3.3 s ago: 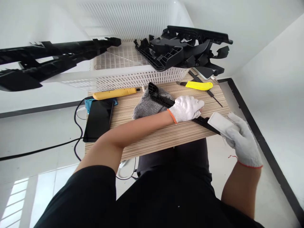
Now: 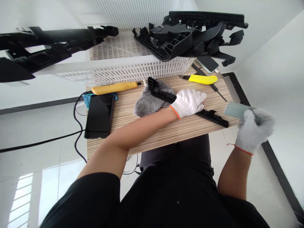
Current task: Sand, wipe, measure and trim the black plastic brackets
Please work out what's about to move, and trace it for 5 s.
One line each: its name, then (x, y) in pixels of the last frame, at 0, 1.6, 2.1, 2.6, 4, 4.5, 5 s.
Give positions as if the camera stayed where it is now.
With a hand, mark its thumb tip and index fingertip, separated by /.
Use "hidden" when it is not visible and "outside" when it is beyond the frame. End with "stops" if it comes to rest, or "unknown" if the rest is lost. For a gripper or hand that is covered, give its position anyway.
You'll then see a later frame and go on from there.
grey-green and white sanding block: (242, 112) (239, 109) (231, 114) (230, 108) (238, 114) (243, 123) (238, 116)
right hand: (238, 112)/(244, 111) (240, 111)/(245, 110) (245, 109)/(249, 108) (233, 107)/(238, 106) (237, 114)/(240, 113) (242, 122)/(243, 121) (238, 116)/(240, 113)

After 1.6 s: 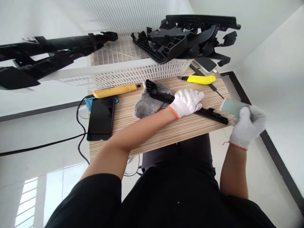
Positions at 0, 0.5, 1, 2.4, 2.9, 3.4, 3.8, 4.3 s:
grey-green and white sanding block: (237, 108) (230, 114) (228, 108) (237, 113) (243, 122) (238, 116) (243, 113) (245, 110)
right hand: (239, 110)/(244, 109) (243, 108)/(247, 107) (232, 107)/(236, 105) (236, 113)/(239, 112) (242, 122)/(243, 120) (237, 115)/(239, 112) (243, 115)/(246, 111) (237, 120)/(247, 108)

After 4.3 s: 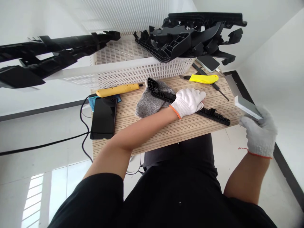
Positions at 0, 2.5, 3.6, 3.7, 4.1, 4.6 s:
grey-green and white sanding block: (250, 110) (268, 104) (249, 114) (249, 114) (247, 113) (243, 111)
right hand: (241, 120)/(252, 108) (254, 120)/(261, 111) (255, 115)/(255, 103) unknown

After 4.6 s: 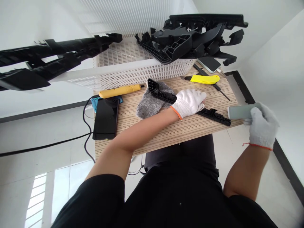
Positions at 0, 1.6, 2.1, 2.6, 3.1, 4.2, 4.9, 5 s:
grey-green and white sanding block: (245, 111) (241, 112) (236, 115) (238, 114) (240, 113) (233, 116) (227, 120) (226, 120)
right hand: (251, 112)/(251, 103) (248, 111)/(251, 100) (239, 114)/(243, 102) unknown

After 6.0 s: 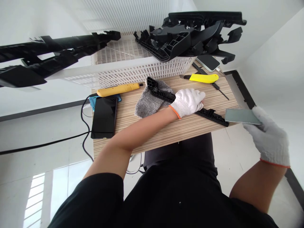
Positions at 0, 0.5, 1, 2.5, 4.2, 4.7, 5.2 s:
grey-green and white sanding block: (244, 117) (237, 117) (246, 113) (242, 110) (226, 121) stops
right hand: (244, 124)/(255, 108) (239, 117)/(237, 108) (250, 114)/(254, 100) (249, 112)/(251, 102) (234, 117)/(238, 107) (234, 117)/(238, 106) (232, 118)/(236, 105)

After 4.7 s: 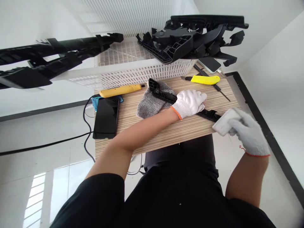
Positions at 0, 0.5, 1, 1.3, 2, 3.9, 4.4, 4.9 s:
grey-green and white sanding block: (227, 122) (228, 120) (227, 121) (225, 121) hidden (237, 116) (223, 99) (218, 97)

